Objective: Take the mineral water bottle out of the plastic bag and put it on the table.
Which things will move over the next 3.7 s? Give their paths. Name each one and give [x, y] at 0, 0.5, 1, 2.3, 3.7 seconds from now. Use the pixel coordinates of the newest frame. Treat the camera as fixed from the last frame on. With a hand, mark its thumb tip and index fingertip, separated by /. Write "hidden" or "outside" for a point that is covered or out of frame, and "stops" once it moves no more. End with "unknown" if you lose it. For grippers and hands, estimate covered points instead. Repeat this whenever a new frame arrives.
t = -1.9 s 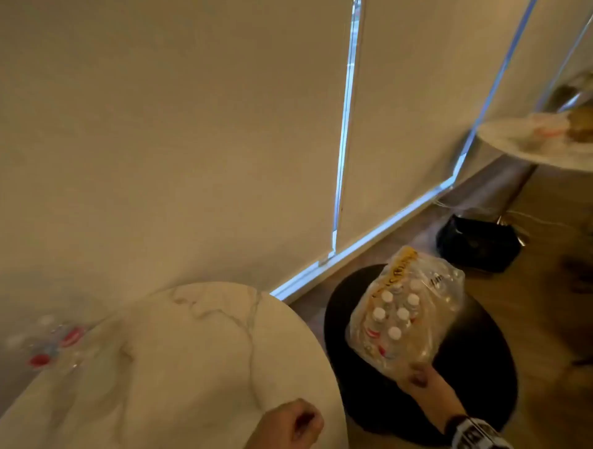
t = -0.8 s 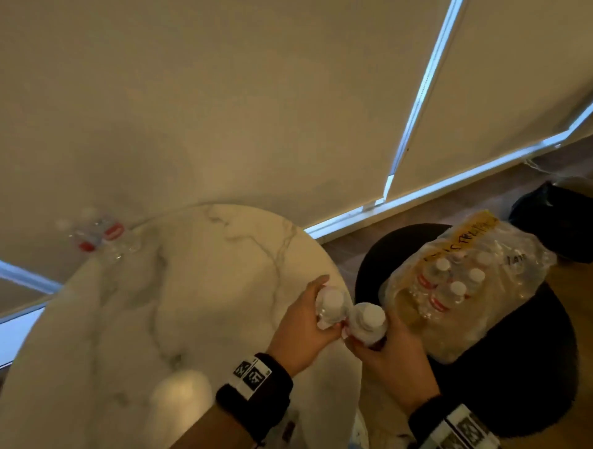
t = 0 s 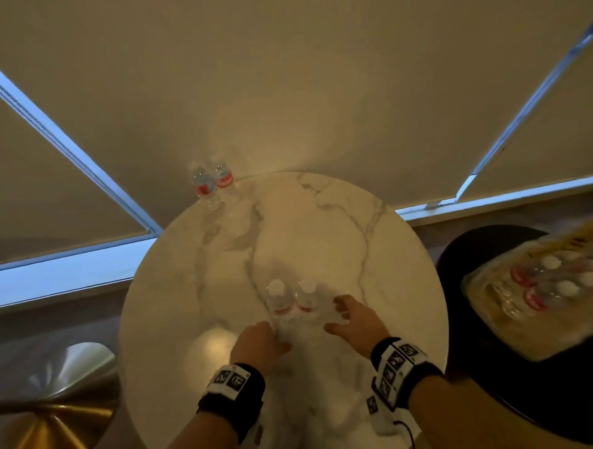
small water bottle with red label: [532, 272] [532, 272] [536, 273] [286, 336] hidden
small water bottle with red label: [547, 295] [547, 295] [553, 305] [319, 337] hidden
small water bottle with red label: outside outside outside hidden [574, 278]
small water bottle with red label: [576, 287] [576, 287] [576, 287] [576, 287] outside
left hand: [293, 343]/[273, 334] [506, 313]/[498, 307] [552, 284]/[543, 267] [302, 362]/[292, 340] outside/[585, 263]
right hand: [322, 327]/[333, 301] [537, 307]/[549, 318] [542, 298]/[556, 301] [309, 367]/[332, 328] [591, 308]/outside

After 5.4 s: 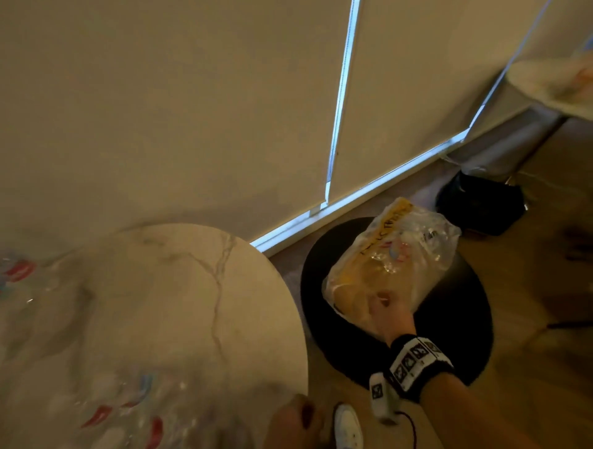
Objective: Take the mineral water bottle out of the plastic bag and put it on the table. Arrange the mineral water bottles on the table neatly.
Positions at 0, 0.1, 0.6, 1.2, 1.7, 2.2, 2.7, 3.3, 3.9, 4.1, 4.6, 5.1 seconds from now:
small water bottle with red label: hidden hidden hidden hidden [90, 408] [90, 408] [90, 408] [69, 350] [49, 252] [45, 255] stops
small water bottle with red label: hidden hidden hidden hidden [137, 386] [137, 386] [137, 386] [131, 324] [84, 241] [79, 244] stops
small water bottle with red label: hidden hidden [380, 247] [379, 290] [250, 371] [214, 395] stops
small water bottle with red label: hidden hidden [389, 280] [421, 282] [287, 343] [239, 354] [239, 361] stops
left hand: [335, 365]/[320, 362] [356, 351]/[358, 353] [402, 234]/[394, 238] [398, 291]/[384, 269] [261, 375]/[236, 354] [228, 404]/[176, 385] [22, 421]/[26, 402] [72, 339]/[67, 327] [43, 233]/[34, 238] [42, 236]/[30, 241] [22, 235]/[6, 233] [73, 390]/[80, 395]
right hand: [371, 294]/[372, 300] [383, 265]/[389, 269] [385, 273]/[390, 252] [416, 282]/[420, 256] [267, 367]/[276, 335] [221, 396]/[226, 333] [122, 359]/[124, 344] [108, 317]/[110, 306] [67, 228]/[57, 224] [58, 232]/[48, 231] [62, 237]/[49, 220] [109, 389]/[116, 382]

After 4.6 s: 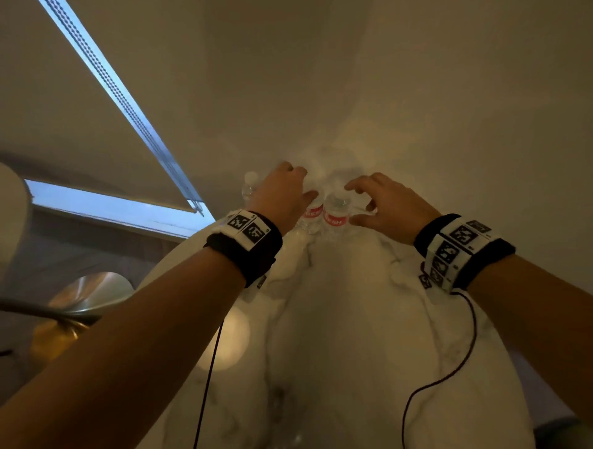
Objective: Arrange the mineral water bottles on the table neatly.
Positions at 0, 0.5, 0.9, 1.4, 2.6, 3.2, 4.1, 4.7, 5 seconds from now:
small water bottle with red label: outside outside outside [281, 367] [259, 224] [249, 214] stops
small water bottle with red label: outside outside outside [361, 380] [281, 226] stops
small water bottle with red label: outside outside outside outside outside outside [333, 312] [310, 237] [307, 237]
small water bottle with red label: outside outside outside outside outside outside [365, 308] [336, 240] [335, 238]
left hand: [316, 191]/[303, 175] outside outside [286, 368]/[284, 343] [259, 213]/[240, 185] outside [341, 313]/[336, 294] [311, 217]/[311, 213] [309, 217]/[304, 217]
right hand: [349, 221]/[346, 191] outside outside [361, 389]/[356, 363] [296, 244]/[301, 216] outside [372, 314]/[370, 294] [337, 230]/[338, 215] [331, 228]/[337, 213]

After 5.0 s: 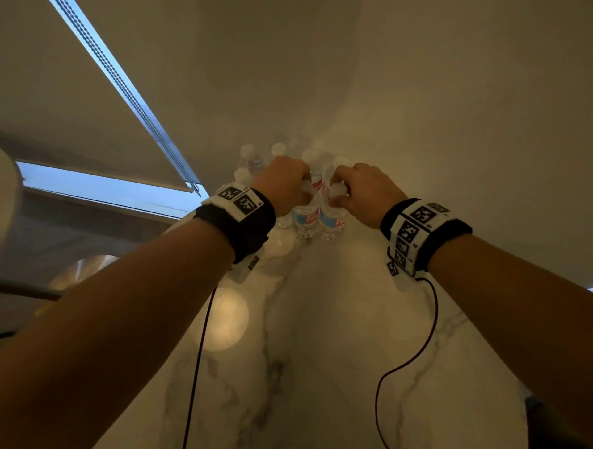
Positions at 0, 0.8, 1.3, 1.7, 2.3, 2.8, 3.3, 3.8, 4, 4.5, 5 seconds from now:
small water bottle with red label: outside outside outside outside outside outside [377, 287] [359, 222] [360, 221] [362, 219] [357, 214]
small water bottle with red label: outside outside outside outside outside outside [424, 281] [374, 181] [371, 178] [363, 181] [363, 181]
small water bottle with red label: [306, 212] [305, 212] [305, 211] [301, 210] [301, 199] stops
left hand: [307, 190]/[303, 190] [316, 194]/[302, 179] [315, 190]/[301, 174] [313, 188]/[297, 172] [283, 391]/[279, 379] outside [394, 288]/[392, 266] [375, 212]/[373, 194] [377, 207]/[375, 190] [347, 232]/[339, 217] [208, 439]/[202, 437]
right hand: [330, 201]/[336, 186] [333, 204]/[335, 186] [334, 199]/[333, 186] [332, 198]/[330, 184] outside/[357, 413] outside [434, 279]/[437, 263] [378, 178]/[374, 168] [377, 174]/[368, 166] [376, 218]/[377, 197] [344, 218]/[367, 205]

